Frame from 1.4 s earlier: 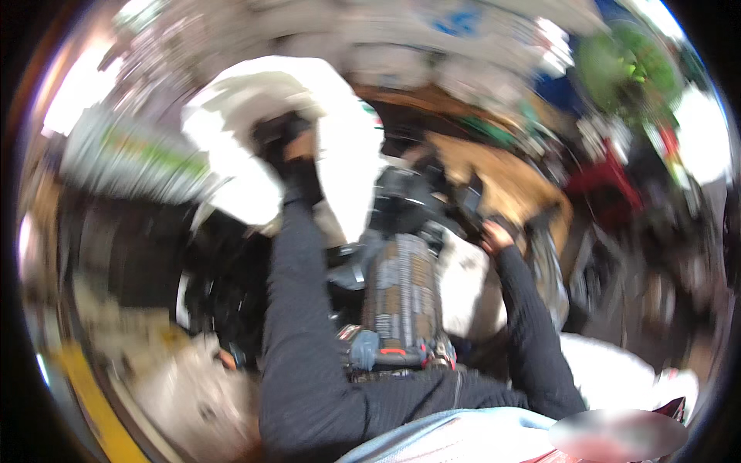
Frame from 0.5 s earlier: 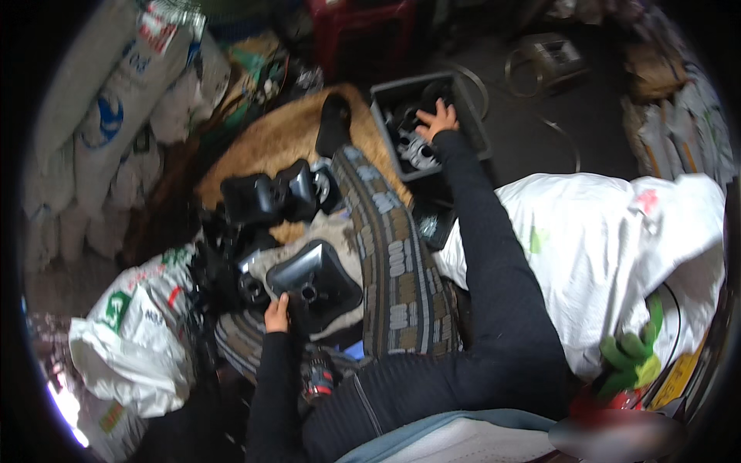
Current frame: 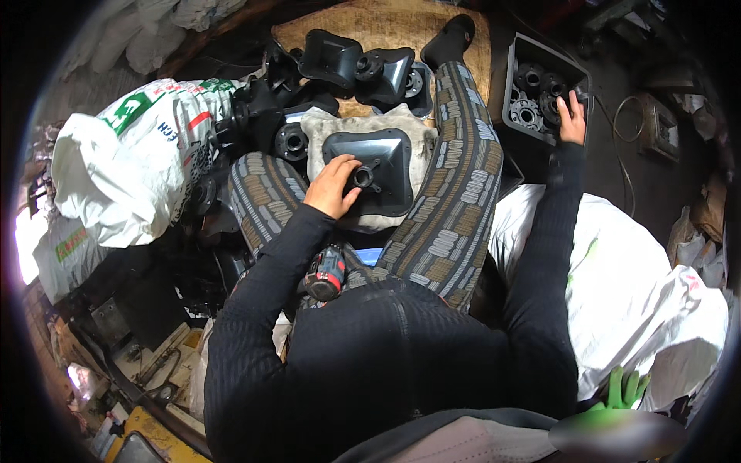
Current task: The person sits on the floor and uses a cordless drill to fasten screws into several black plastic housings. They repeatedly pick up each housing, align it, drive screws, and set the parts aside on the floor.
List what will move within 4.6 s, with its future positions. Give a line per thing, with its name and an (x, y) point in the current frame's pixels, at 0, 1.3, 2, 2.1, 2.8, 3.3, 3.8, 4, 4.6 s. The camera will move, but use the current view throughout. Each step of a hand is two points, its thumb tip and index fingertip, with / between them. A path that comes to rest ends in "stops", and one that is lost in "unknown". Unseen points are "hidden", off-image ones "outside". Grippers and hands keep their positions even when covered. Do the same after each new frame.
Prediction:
handful of silver screws: hidden hidden hidden (489, 169) (504, 178) (472, 194) (400, 229) (388, 227) hidden
left hand: (357, 191)/(359, 163) (293, 154)/(293, 144) (301, 152)/(302, 142) (298, 152)/(300, 141) (306, 150)/(308, 138) (335, 161)/(337, 145) (374, 235)/(371, 225) (357, 238)/(352, 231) (328, 172)/(331, 163)
right hand: (557, 100)/(568, 92) (480, 178)/(486, 168) (478, 170)/(484, 167) (481, 169)/(485, 168) (514, 171)/(510, 167) (536, 170)/(529, 187) (406, 192)/(400, 222) (393, 191)/(384, 211) (408, 171)/(399, 162)

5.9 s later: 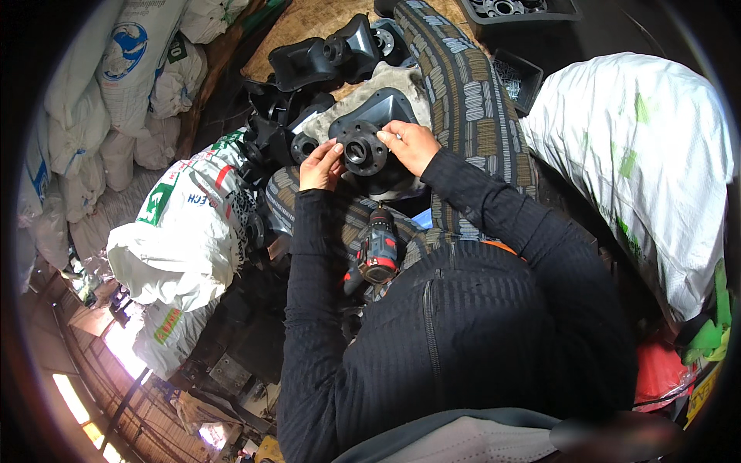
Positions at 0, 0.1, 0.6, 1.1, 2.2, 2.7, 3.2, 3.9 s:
blue and red cordless drill: (377, 249) (377, 249) (377, 249) (377, 249) (303, 203) (288, 191) (302, 186) (300, 189)
left hand: (337, 147)/(335, 140) (338, 146)/(336, 139) (347, 141)/(350, 137) (360, 272)/(354, 229) (320, 221)/(314, 200) (311, 214)/(306, 201) (310, 212)/(312, 185) (323, 214)/(317, 192)
right hand: (378, 136)/(383, 137) (380, 135)/(385, 135) (389, 136)/(400, 137) (393, 136)/(403, 136) (390, 139)/(401, 139) (389, 139)/(400, 140) (391, 145)/(401, 146) (404, 129)/(399, 126)

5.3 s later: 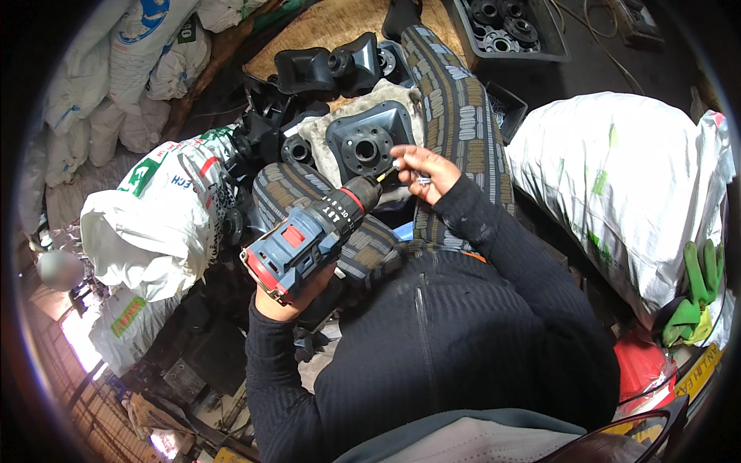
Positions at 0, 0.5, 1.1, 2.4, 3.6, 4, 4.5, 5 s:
blue and red cordless drill: (303, 241) (312, 239) (310, 244) (306, 198) (293, 217) (307, 230) (358, 260) (358, 260)
handful of silver screws: (423, 179) (418, 189) (382, 207) hidden hidden hidden hidden hidden
left hand: (326, 260)/(327, 244) (328, 259)/(329, 242) (324, 265)/(323, 238) (300, 217)/(304, 190) (308, 232)/(306, 209) (319, 250)/(312, 218) (366, 185)/(339, 125) (390, 170)/(372, 116)
right hand: (408, 152)/(392, 152) (397, 161)/(384, 168) (362, 180)/(348, 186) (389, 147)/(391, 154) (401, 147)/(394, 153) (410, 130)/(398, 132) (397, 112)/(392, 114) (394, 113)/(391, 115)

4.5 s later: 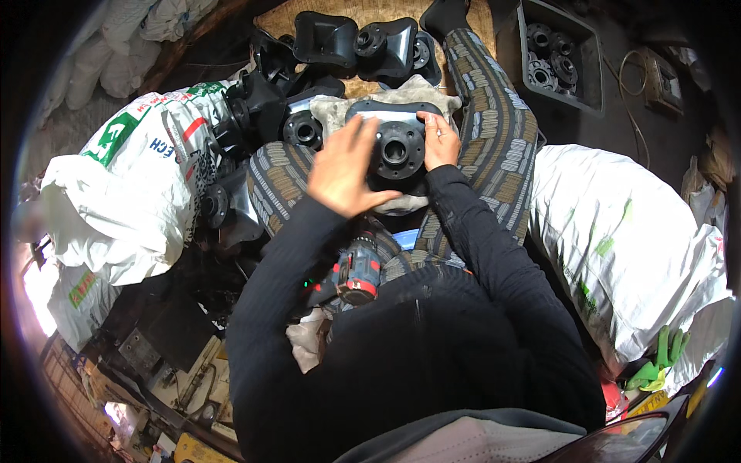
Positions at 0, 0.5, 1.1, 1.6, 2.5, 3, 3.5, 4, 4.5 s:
black plastic horn housing: (394, 139) (396, 138) (392, 145) (392, 145) (392, 145) (392, 145) (393, 142) (395, 140) (397, 162)
round black flange: (395, 150) (402, 151) (393, 152) (393, 152) (393, 152) (393, 152) (392, 151) (393, 152) (394, 174)
blue and red cordless drill: (358, 270) (358, 270) (356, 258) (336, 267) (332, 283) (311, 227) (328, 214) (333, 213) (367, 258)
handful of silver screws: hidden hidden (449, 187) (432, 220) (440, 231) hidden hidden hidden (448, 184)
left hand: (385, 193)/(376, 121) (409, 178)/(407, 117) (342, 277)/(340, 241) (354, 289)/(356, 245) (341, 294)/(348, 264) (327, 250)/(324, 225) (337, 238)/(344, 207) (341, 239)/(347, 204) (378, 281)/(388, 256)
right hand: (428, 117)/(420, 116) (424, 117)/(418, 117) (454, 164)/(427, 154) (436, 179)/(395, 200) (416, 215)/(402, 214) (430, 152)/(424, 143) (406, 151)/(407, 153) (407, 154)/(408, 157) (456, 157)/(434, 152)

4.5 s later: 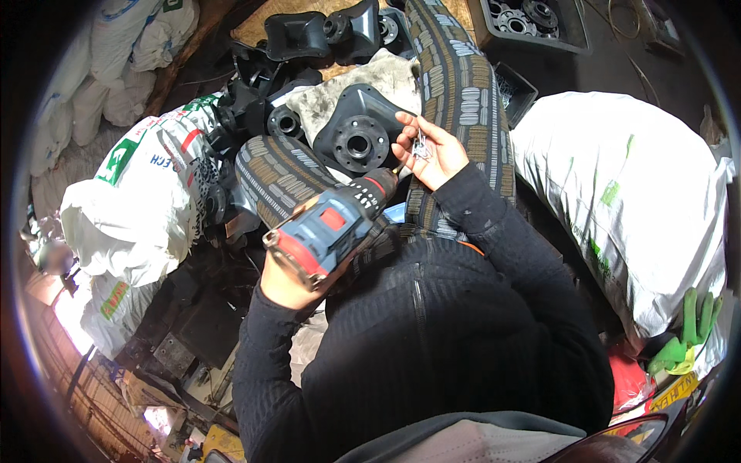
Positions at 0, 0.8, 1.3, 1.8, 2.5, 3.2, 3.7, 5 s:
blue and red cordless drill: (329, 229) (302, 238) (304, 248) (290, 240) (297, 212) (295, 201) (334, 247) (316, 245)
handful of silver screws: (420, 147) (420, 182) (412, 175) (417, 179) hidden hidden (413, 181) hidden
left hand: (344, 252)/(346, 224) (324, 263)/(321, 242) (318, 273)/(315, 250) (305, 258)/(311, 234) (301, 228)/(305, 198) (309, 220)/(301, 194) (346, 267)/(346, 233) (321, 266)/(317, 234)
right hand: (423, 118)/(398, 117) (401, 159)/(383, 157) (394, 185)/(387, 178) (395, 153)/(383, 155) (378, 143)/(378, 142) (384, 136)/(382, 131) (411, 157)/(391, 154) (397, 162)/(385, 165)

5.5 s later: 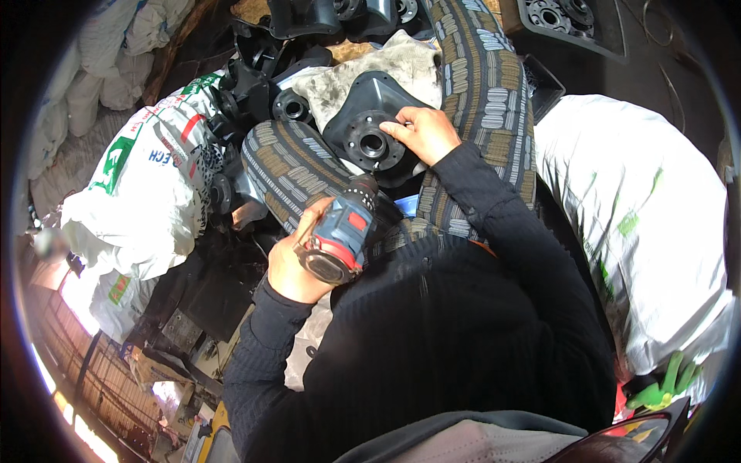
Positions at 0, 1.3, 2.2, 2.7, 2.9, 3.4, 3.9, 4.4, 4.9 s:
black plastic horn housing: (379, 127) (254, 186) hidden hidden hidden hidden hidden hidden hidden
round black flange: (374, 141) (273, 181) hidden hidden hidden hidden hidden hidden hidden
blue and red cordless drill: (343, 231) (353, 243) stops
black plastic horn housing: hidden hidden hidden hidden (115, 241) (360, 127) (384, 124) (379, 118) (376, 117)
round black flange: hidden hidden hidden hidden hidden (546, 14) (541, 8) (491, 29) (386, 113)
left hand: (350, 256)/(336, 208) (281, 244)/(255, 206) (156, 259)/(145, 259) (134, 206)/(131, 204) (129, 238)/(126, 237) (311, 118)/(306, 133) (351, 156)/(337, 156) (375, 140)/(366, 110) (330, 223)/(318, 197)
right hand: (384, 127)/(398, 125) (315, 120)/(307, 124) (443, 83)/(426, 71) (574, 108)/(565, 94) (560, 115)/(552, 109) (552, 29)/(552, 27) (520, 20)/(536, 18) (510, 30)/(508, 46) (387, 100)/(405, 107)

